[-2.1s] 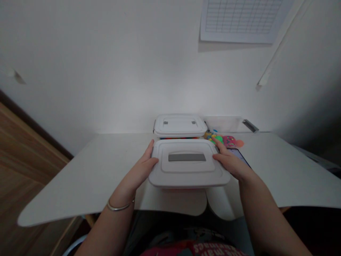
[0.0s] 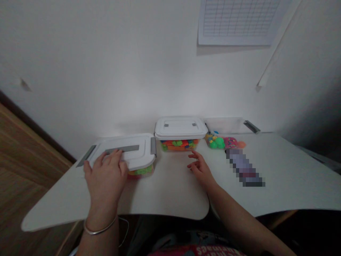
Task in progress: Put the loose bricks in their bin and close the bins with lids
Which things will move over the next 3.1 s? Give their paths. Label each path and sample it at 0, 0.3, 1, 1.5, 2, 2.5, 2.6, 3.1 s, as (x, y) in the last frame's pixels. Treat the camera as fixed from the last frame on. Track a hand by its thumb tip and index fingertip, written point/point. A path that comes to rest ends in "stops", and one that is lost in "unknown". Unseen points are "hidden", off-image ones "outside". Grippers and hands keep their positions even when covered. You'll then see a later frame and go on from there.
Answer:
storage bin with white lid and gray handle: (118, 156) (115, 155) (127, 136) stops
open clear bin with colorful toys: (230, 134) (230, 134) (230, 134) (229, 134) (234, 129) (239, 158) (233, 162) (193, 162)
left hand: (124, 162)/(128, 149) (146, 159)/(145, 150) (150, 140)/(147, 134) (153, 144)/(147, 133) (153, 146)/(147, 134) (152, 147)/(147, 134) (152, 147)/(147, 134) (146, 144)/(146, 135)
right hand: (191, 165)/(191, 151) (191, 166)/(190, 154) (188, 168)/(184, 157) (212, 139)/(215, 133) (220, 133)/(221, 134) (211, 156)/(216, 160) (205, 162)/(210, 167) (168, 180)/(168, 180)

